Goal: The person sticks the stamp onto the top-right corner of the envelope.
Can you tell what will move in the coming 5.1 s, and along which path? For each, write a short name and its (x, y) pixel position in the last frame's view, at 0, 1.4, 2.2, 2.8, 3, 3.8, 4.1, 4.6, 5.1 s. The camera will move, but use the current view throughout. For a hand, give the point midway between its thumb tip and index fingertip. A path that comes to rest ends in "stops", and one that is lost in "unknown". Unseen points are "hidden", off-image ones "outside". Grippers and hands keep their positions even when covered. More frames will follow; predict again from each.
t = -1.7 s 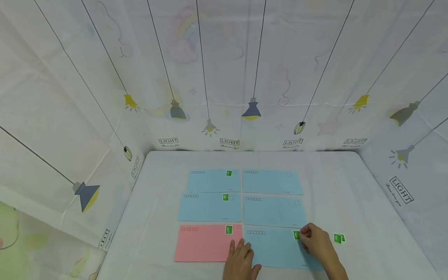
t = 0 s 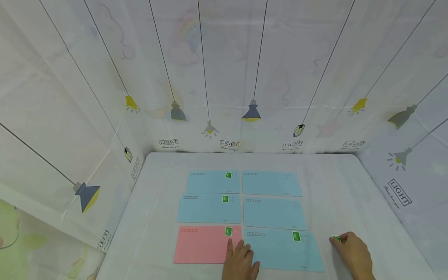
green postage stamp: (337, 238) (335, 237) (317, 217) (295, 204) (292, 204) stops
left hand: (260, 256) (256, 220) stops
right hand: (339, 238) (342, 234) (324, 213) (303, 203) (300, 202) (297, 203) (298, 203) (301, 203) (326, 215)

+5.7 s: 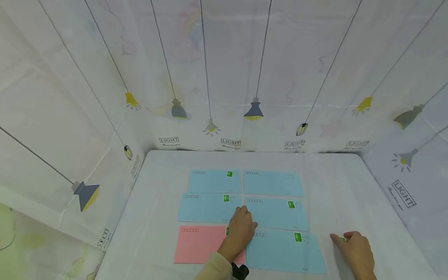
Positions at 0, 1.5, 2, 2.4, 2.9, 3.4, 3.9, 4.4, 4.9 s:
green postage stamp: (344, 240) (345, 238) (341, 242) (340, 240) (329, 223) (305, 192) (289, 175) (285, 175) (284, 175)
left hand: (257, 218) (255, 195) (251, 191) stops
right hand: (342, 236) (345, 235) (348, 237) (347, 236) (338, 220) (312, 187) (298, 170) (293, 171) (293, 172)

